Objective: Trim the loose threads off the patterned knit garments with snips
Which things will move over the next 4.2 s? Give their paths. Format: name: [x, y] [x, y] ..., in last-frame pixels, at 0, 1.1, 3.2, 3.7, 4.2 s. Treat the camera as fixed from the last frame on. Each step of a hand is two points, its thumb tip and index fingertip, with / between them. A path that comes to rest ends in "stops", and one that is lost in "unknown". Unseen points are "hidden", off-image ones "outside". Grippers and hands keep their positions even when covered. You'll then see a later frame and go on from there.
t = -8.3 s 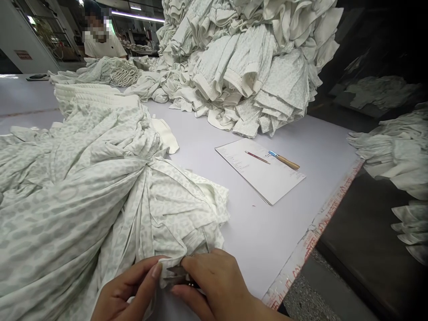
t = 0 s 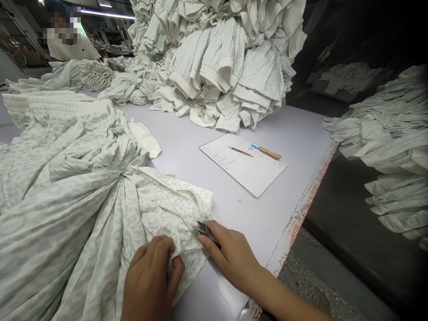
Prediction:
dark metal thread snips: [207, 233] [183, 258] [211, 261] [229, 239] [231, 220]
tied bundle of green-spotted white knit garments: [95, 198] [97, 196] hidden [116, 187] [121, 184]
left hand: [174, 253]/[178, 252] [166, 268]/[171, 264] unknown
right hand: [201, 237]/[202, 237] [182, 262]/[190, 270] [202, 267]/[210, 271] [221, 242]/[226, 248] [220, 219]/[220, 224]

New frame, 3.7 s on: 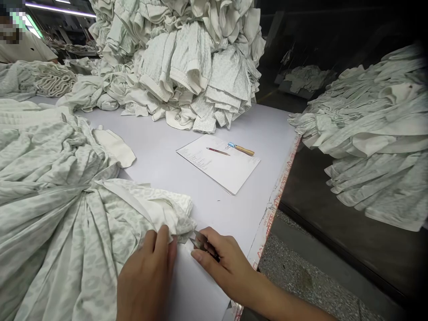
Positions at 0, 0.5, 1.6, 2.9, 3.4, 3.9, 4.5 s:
dark metal thread snips: [203, 244] [206, 224] [190, 250] [182, 250] [189, 253] [181, 248] [188, 235]
tied bundle of green-spotted white knit garments: [70, 210] [76, 205] [82, 202] [80, 202] [78, 204] [76, 204] [75, 205]
left hand: [170, 241]/[170, 237] [172, 245]/[169, 227] [169, 255]/[174, 249] [168, 252]/[165, 244] [158, 260]/[161, 264] [157, 245]/[150, 244] [153, 245]/[150, 247]
right hand: [194, 249]/[201, 254] [195, 225]/[197, 230] [184, 257]/[192, 251] [174, 257]/[182, 259] [178, 260]/[190, 266] [173, 255]/[180, 260] [179, 239]/[184, 245]

